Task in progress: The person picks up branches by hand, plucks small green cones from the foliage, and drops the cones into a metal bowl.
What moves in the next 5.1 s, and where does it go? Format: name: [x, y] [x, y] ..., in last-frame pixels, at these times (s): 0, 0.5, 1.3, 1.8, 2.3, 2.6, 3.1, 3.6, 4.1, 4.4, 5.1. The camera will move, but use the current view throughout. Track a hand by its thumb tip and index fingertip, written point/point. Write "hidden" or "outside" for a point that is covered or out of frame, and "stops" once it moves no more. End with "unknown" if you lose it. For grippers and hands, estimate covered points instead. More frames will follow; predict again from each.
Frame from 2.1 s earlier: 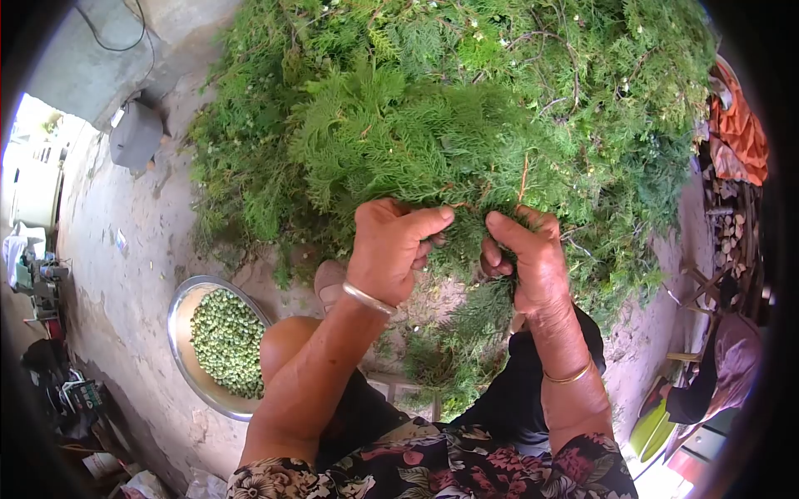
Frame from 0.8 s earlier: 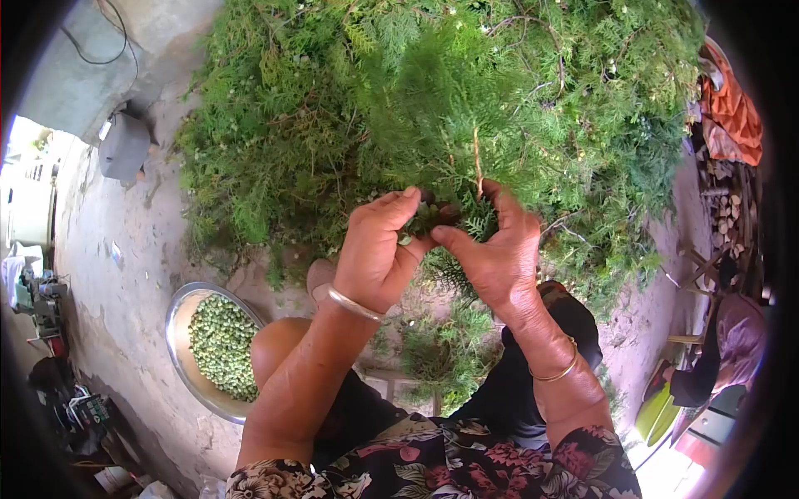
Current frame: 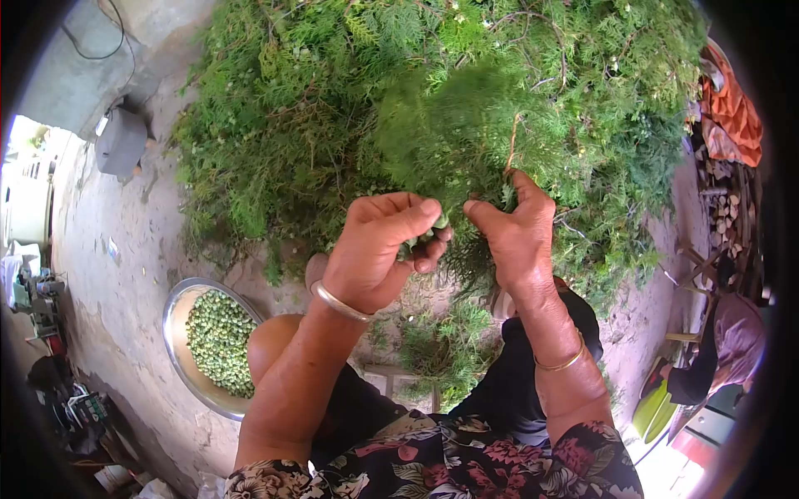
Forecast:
large fan-shaped cypress branch: [468, 156] [456, 170] [473, 143] [482, 142] [404, 141] [399, 130] [438, 147] [432, 140] [386, 155] [391, 160] [409, 156]
handful of green cones: [423, 235] [430, 233] [266, 210] hidden hidden hidden hidden hidden hidden hidden hidden
handful of green cones: hidden hidden hidden hidden hidden hidden hidden [553, 155] [541, 167] [534, 174] [517, 190]
left hand: [429, 201]/[437, 219] [437, 202]/[444, 222] [251, 182]/[267, 179] [193, 317]/[166, 316] [435, 182]/[433, 162] [403, 180]/[408, 169] [435, 225]/[432, 195] [417, 209]/[433, 194] [400, 190]/[401, 179] [410, 195]/[408, 192] [427, 219]/[423, 195]
right hand: [474, 202]/[480, 187] [464, 214]/[472, 183] [471, 190]/[498, 179] [464, 217]/[495, 195] [432, 249]/[437, 201] [468, 226]/[485, 176] [480, 202]/[492, 197] [555, 154]/[543, 154] [528, 175]/[531, 177] [460, 209]/[477, 203] [533, 160]/[520, 169]

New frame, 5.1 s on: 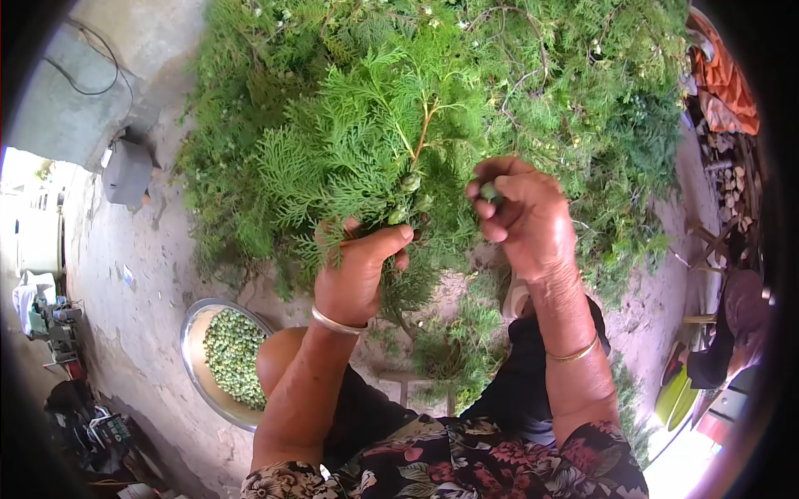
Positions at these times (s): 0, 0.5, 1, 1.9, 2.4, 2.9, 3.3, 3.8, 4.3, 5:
large fan-shaped cypress branch: [381, 172] [405, 178] [413, 167] [411, 179] [407, 186] [417, 191] [415, 193] [404, 193] [401, 190] [388, 189]
handful of green cones: [489, 193] hidden hidden hidden hidden hidden [474, 199] [464, 220] [474, 196] [475, 212]
left hand: [403, 230]/[399, 208] [421, 233]/[424, 235] [409, 231]/[418, 213] [424, 219]/[425, 205] [433, 230]/[433, 215] [440, 245]/[441, 230] [432, 239]/[441, 224] [435, 254]/[437, 230] [425, 226]/[428, 214] [417, 245]/[422, 230]
right hand: [503, 161]/[490, 172] [439, 212]/[445, 216] [466, 198]/[445, 206] [460, 183]/[462, 198] [452, 188]/[455, 205] [441, 206]/[446, 195] [479, 166]/[462, 187] [427, 232]/[440, 222] [472, 185]/[466, 183] [451, 208]/[451, 198]

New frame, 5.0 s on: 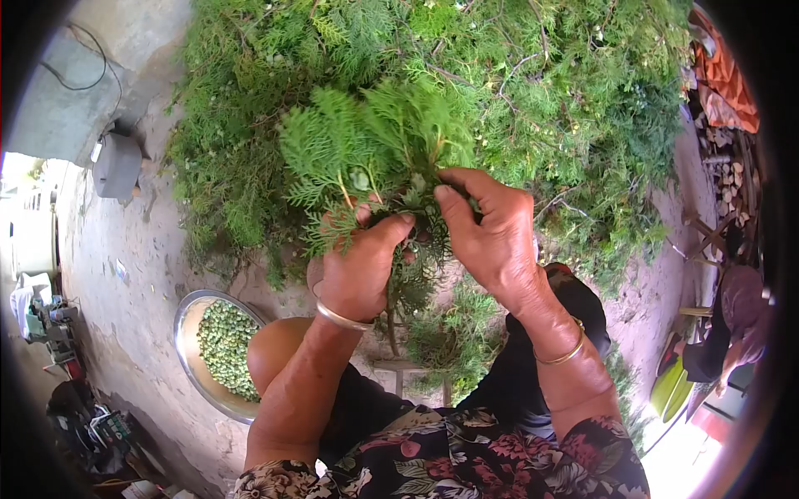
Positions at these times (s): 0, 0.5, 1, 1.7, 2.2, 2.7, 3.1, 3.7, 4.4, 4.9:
large fan-shaped cypress branch: [381, 175] [383, 170] [398, 176] [389, 180] [386, 170] [381, 183] [396, 175] [417, 185] [417, 177] [334, 155]
handful of green cones: [474, 200] [474, 211] [503, 190] [457, 214] [467, 198] [479, 179] [465, 199] [468, 196] [489, 183] [503, 175]
left hand: [412, 234]/[417, 217] [403, 210]/[408, 196] [422, 222]/[419, 211] [411, 221]/[419, 217] [427, 226]/[432, 212] [412, 220]/[417, 213] [422, 233]/[427, 213] [440, 247]/[443, 237] [443, 244]/[435, 217] [292, 163]/[323, 157]
right hand: [449, 195]/[449, 184] [445, 210]/[443, 175] [475, 174]/[474, 166] [441, 216]/[431, 194] [438, 189]/[439, 166] [480, 147]/[459, 146] [421, 202]/[420, 183] [428, 207]/[434, 187] [488, 148]/[487, 148] [500, 150]/[489, 136]

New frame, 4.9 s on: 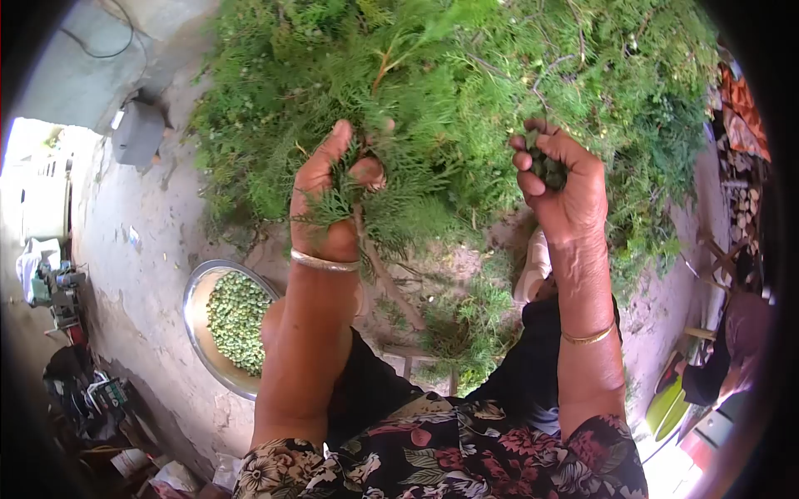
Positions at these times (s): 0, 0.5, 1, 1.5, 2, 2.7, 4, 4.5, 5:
large fan-shaped cypress branch: [381, 125] [299, 113] [297, 120] [351, 110] [314, 159] [280, 158] [513, 249] [485, 220] [495, 200]
handful of green cones: [543, 162] [441, 217] [489, 207] [533, 197] hidden hidden hidden hidden hidden
left hand: [338, 128]/[369, 126] [258, 122]/[290, 122] [258, 126]/[292, 126] [331, 130]/[353, 119] [273, 215]/[293, 208] [335, 171]/[341, 165] [439, 235]/[422, 227] [313, 164]/[316, 167] [289, 143]/[315, 135]
right hand: [543, 138]/[532, 124] [417, 179]/[413, 186] [392, 273]/[394, 278] [562, 134]/[534, 169] [120, 343]/[136, 337] [286, 319]/[280, 276] [507, 329]/[513, 351] [537, 321]/[510, 328] [561, 333]/[534, 347]

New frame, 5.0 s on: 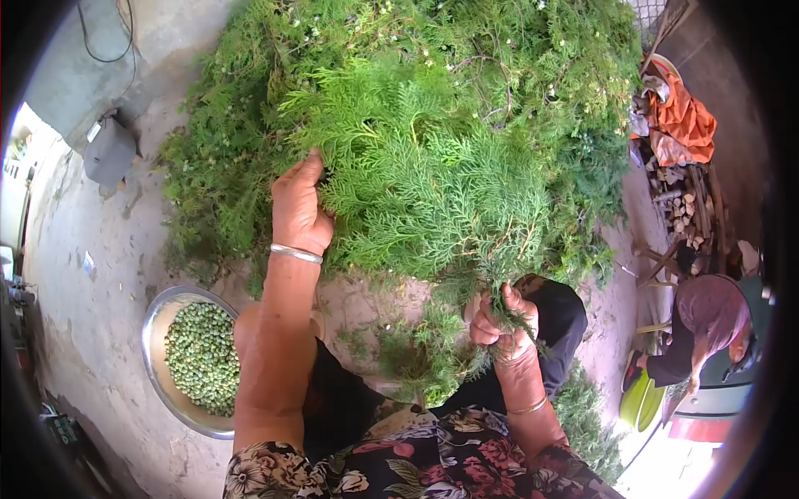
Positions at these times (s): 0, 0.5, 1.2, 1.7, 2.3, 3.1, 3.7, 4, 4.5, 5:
large fan-shaped cypress branch: [449, 193] [624, 277] hidden hidden hidden hidden hidden hidden hidden hidden
small cypress sprig with cones: hidden hidden hidden hidden hidden hidden [418, 230] [432, 206] [463, 186] [451, 180]
small green cone cluster: hidden [390, 205] [441, 237] [424, 266] hidden hidden hidden hidden hidden hidden
left hand: [312, 149]/[328, 148] [350, 169]/[390, 187] [434, 238]/[449, 226] [421, 265]/[427, 245] [191, 297]/[191, 299] [409, 236]/[394, 235] [413, 236]/[413, 242] [416, 206]/[416, 214] [456, 205]/[447, 217] [445, 212]/[448, 213]
right hand: [513, 282]/[495, 295] [639, 334]/[631, 339] [592, 298]/[595, 282] [435, 264]/[439, 262] [469, 242]/[466, 234] [510, 184]/[507, 191] [517, 185]/[515, 189] [497, 190]/[498, 199] [480, 169]/[461, 192] [455, 188]/[450, 180]

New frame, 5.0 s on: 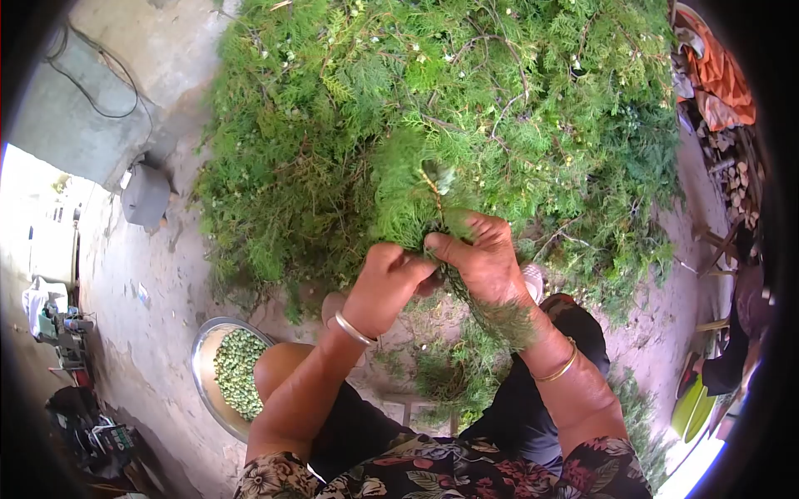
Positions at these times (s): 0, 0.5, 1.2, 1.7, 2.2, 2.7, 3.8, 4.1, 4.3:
small cypress sprig with cones: [431, 225] [391, 214] [378, 216] [383, 218] [385, 222] [375, 212] [393, 217] [384, 221] [390, 226]
handful of green cones: hidden hidden hidden hidden hidden [471, 202] [494, 195] [468, 212] [456, 220]
left hand: [429, 264]/[436, 262] [402, 235]/[400, 225] [371, 228]/[374, 221] [380, 252]/[389, 238] [380, 254]/[388, 243] [361, 234]/[350, 225] [374, 265]/[381, 246] [379, 259]/[386, 245] [390, 259]/[395, 247]
right hand: [430, 239]/[425, 229] [408, 270]/[407, 240] [441, 231]/[444, 220] [416, 234]/[426, 217] [429, 219]/[427, 216] [481, 193]/[463, 180] [503, 162]/[481, 174] [425, 211]/[432, 204] [420, 224]/[431, 210]

